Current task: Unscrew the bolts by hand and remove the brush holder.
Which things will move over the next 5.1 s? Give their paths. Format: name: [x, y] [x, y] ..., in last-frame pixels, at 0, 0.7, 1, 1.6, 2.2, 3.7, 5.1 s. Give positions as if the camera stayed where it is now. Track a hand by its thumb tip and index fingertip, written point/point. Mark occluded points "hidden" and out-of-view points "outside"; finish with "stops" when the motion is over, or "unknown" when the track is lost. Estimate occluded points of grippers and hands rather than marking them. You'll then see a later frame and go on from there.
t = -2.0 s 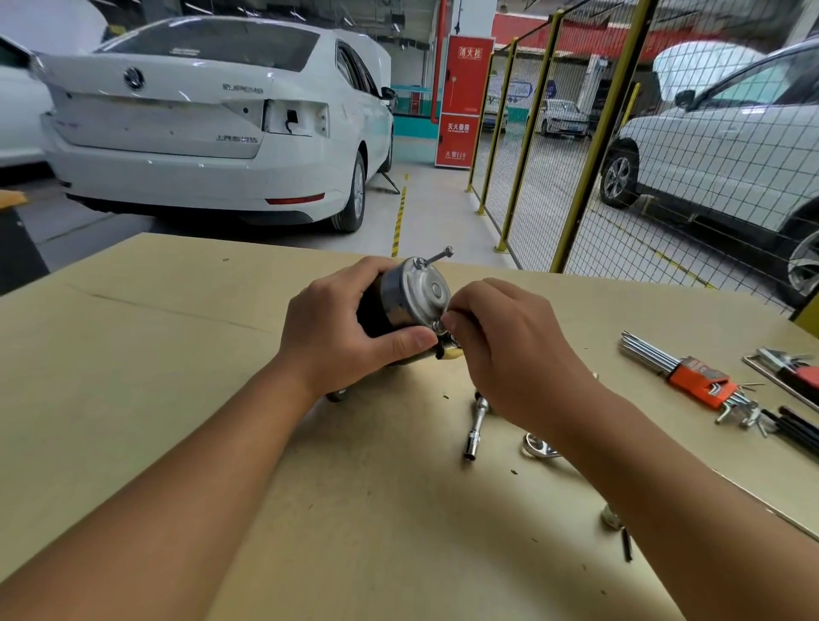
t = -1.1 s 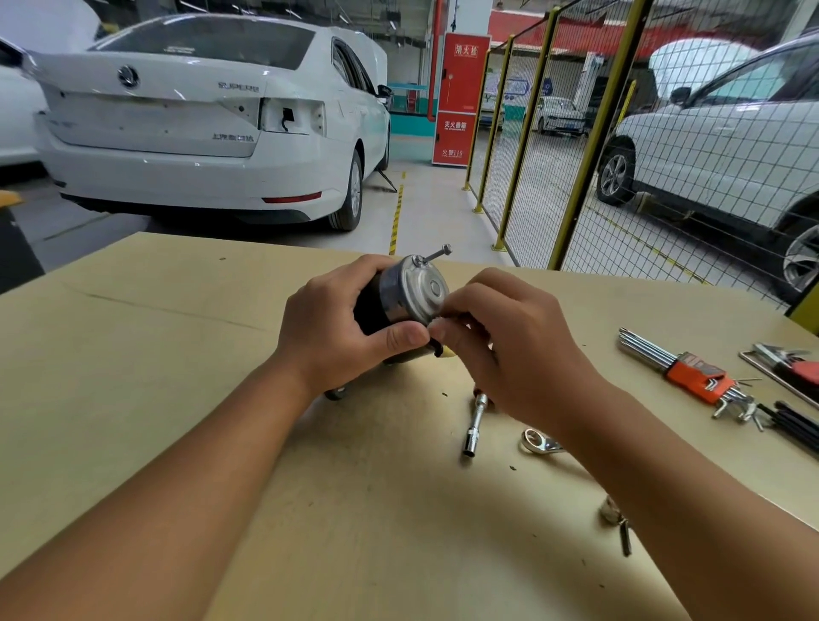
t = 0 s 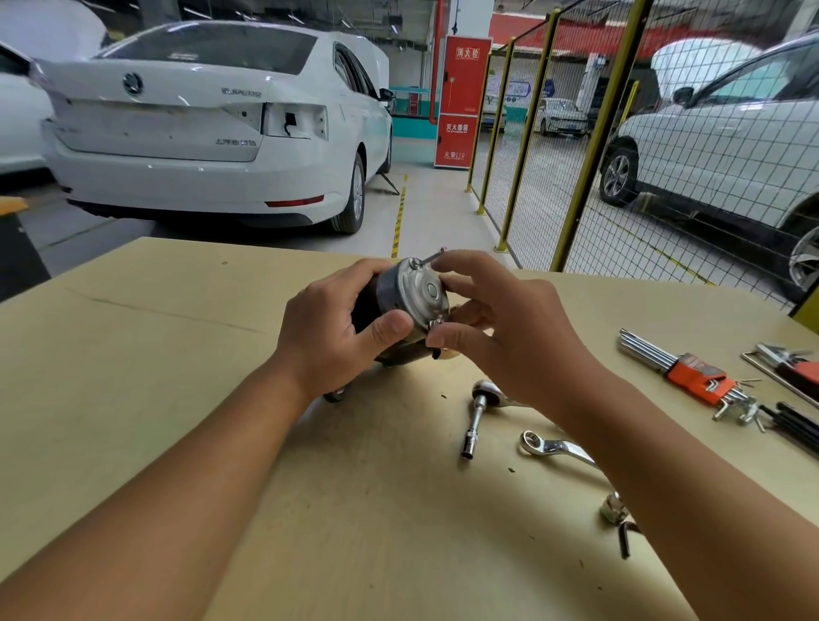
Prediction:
right hand: [428, 336]/[434, 260] [414, 351]/[431, 240] [428, 349]/[434, 255] [426, 345]/[429, 248] [418, 340]/[437, 315] [418, 323]/[447, 329] [422, 319]/[457, 336]

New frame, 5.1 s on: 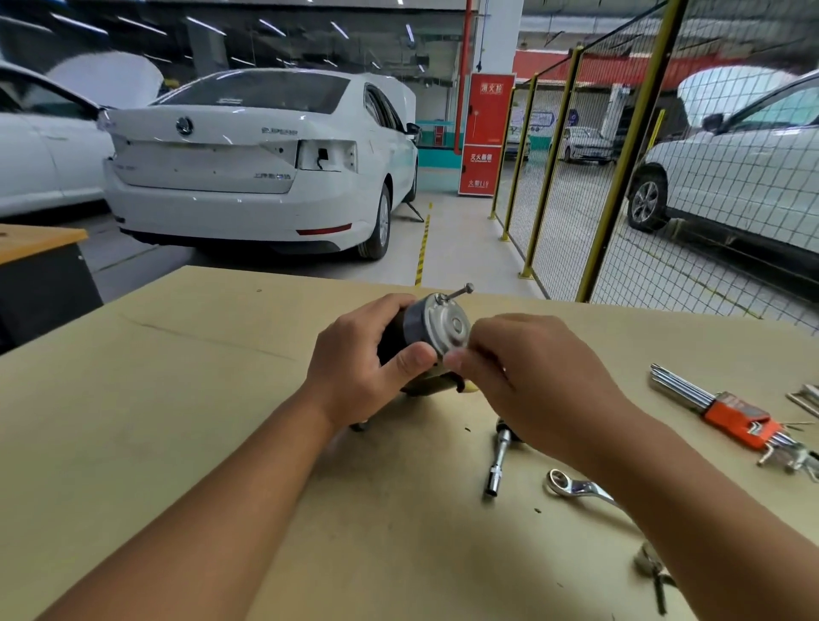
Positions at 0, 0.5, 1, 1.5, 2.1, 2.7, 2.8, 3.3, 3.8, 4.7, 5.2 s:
right hand: [448, 354]/[481, 371] [460, 373]/[463, 324] [450, 368]/[474, 373] [449, 351]/[462, 325] [493, 335]/[494, 340] [472, 352]/[477, 330] [489, 346]/[489, 329] [470, 337]/[475, 332] [482, 351]/[474, 341] [471, 335]/[476, 356] [470, 342]/[480, 360]

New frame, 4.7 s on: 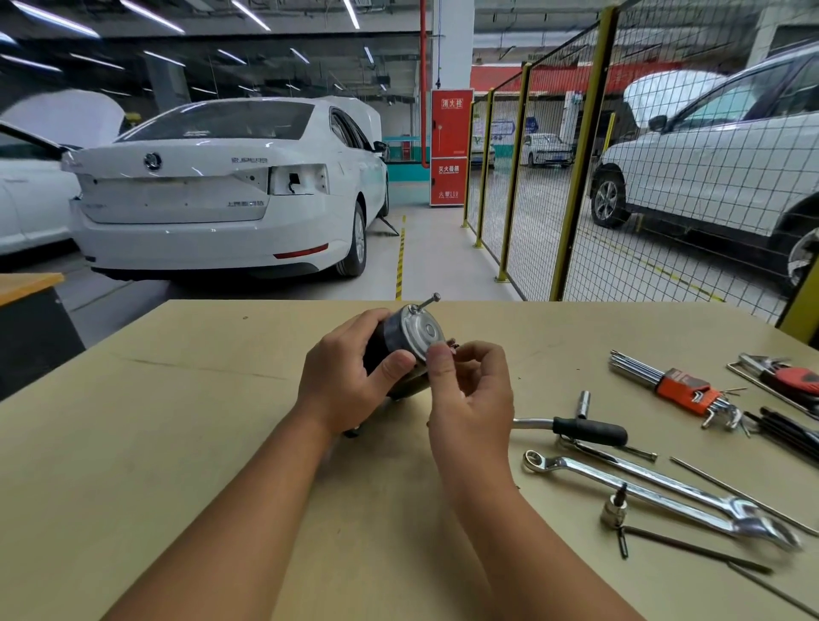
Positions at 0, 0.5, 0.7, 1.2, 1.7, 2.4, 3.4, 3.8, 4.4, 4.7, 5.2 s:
left hand: [410, 341]/[400, 313] [418, 348]/[401, 317] [407, 339]/[398, 311] [409, 342]/[399, 314] [406, 341]/[399, 312] [401, 340]/[396, 313] [402, 338]/[395, 310] [400, 340]/[393, 315] [400, 340]/[395, 314] [401, 339]/[393, 311] [418, 358]/[395, 315]
right hand: [443, 338]/[449, 356] [444, 344]/[454, 359] [446, 346]/[450, 352] [449, 330]/[451, 351] [435, 345]/[453, 339] [419, 326]/[443, 360] [432, 383]/[434, 338] [420, 355]/[444, 354] [427, 383]/[435, 331] [427, 373]/[438, 324] [420, 341]/[459, 369]

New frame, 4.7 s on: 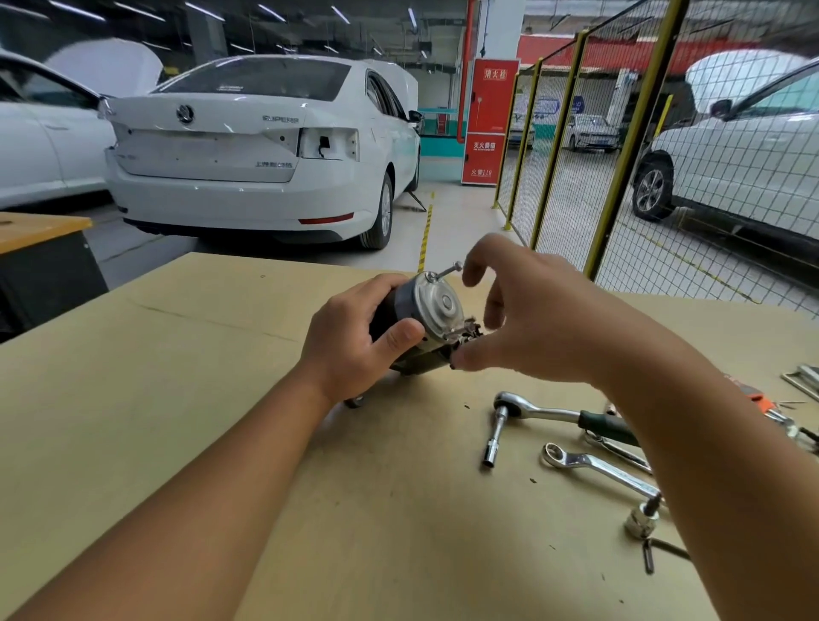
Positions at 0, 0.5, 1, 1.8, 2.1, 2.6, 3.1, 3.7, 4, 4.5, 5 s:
left hand: [421, 308]/[414, 279] [438, 331]/[417, 284] [445, 355]/[422, 282] [443, 356]/[419, 284] [443, 357]/[417, 287] [446, 353]/[418, 283] [434, 357]/[416, 281] stops
right hand: [446, 349]/[465, 295] [443, 313]/[483, 348] [446, 345]/[476, 315] [446, 327]/[483, 348] [437, 323]/[476, 346] [436, 327]/[472, 328] [467, 336]/[460, 308] [457, 327]/[467, 323] [472, 330]/[459, 319] [446, 312]/[488, 343] [462, 326]/[465, 317]

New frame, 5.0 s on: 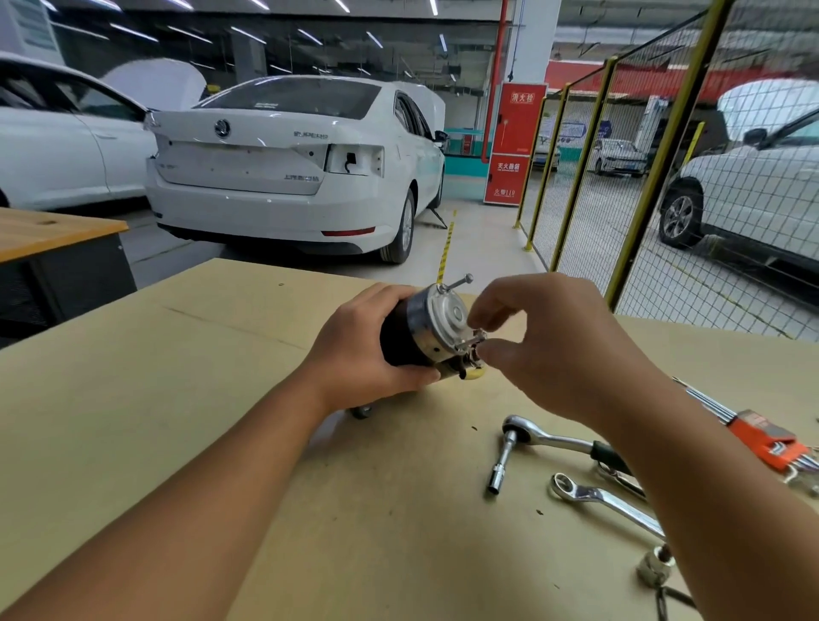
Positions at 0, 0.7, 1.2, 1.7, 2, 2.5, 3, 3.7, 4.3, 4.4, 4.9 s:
right hand: [472, 343]/[475, 335] [457, 346]/[466, 326] [469, 337]/[482, 348] [455, 338]/[486, 349] [452, 338]/[480, 349] [457, 342]/[472, 334] [465, 326]/[494, 352] [467, 335]/[486, 343] [471, 333]/[483, 339] [463, 341]/[477, 336] [464, 337]/[472, 337]

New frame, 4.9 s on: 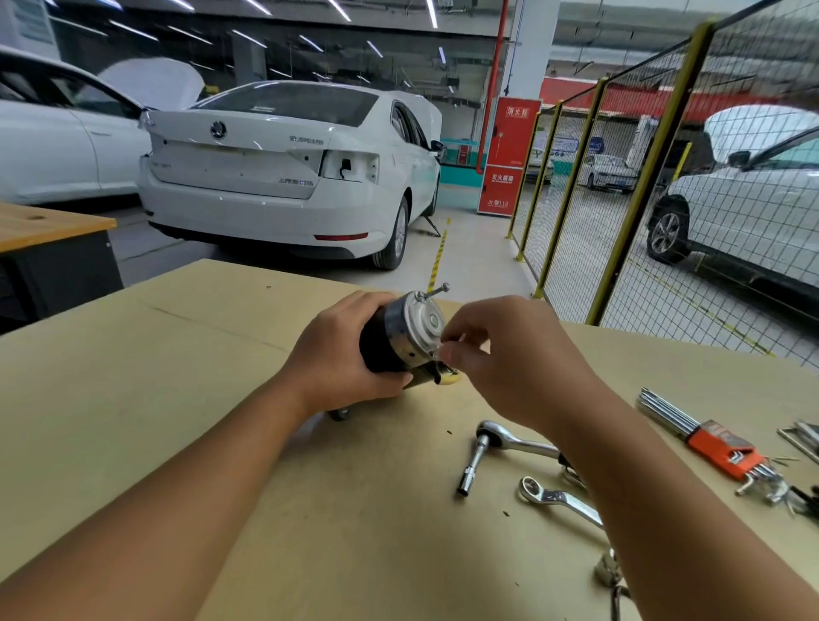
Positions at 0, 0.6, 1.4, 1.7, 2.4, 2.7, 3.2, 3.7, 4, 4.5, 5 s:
right hand: [438, 344]/[445, 344] [440, 337]/[443, 341] [433, 337]/[460, 363] [427, 343]/[458, 365] [444, 347]/[455, 350] [445, 342]/[448, 344] [427, 344]/[460, 364] [437, 351]/[445, 338] [433, 349]/[442, 335] [446, 349]/[445, 341] [433, 335]/[462, 364]

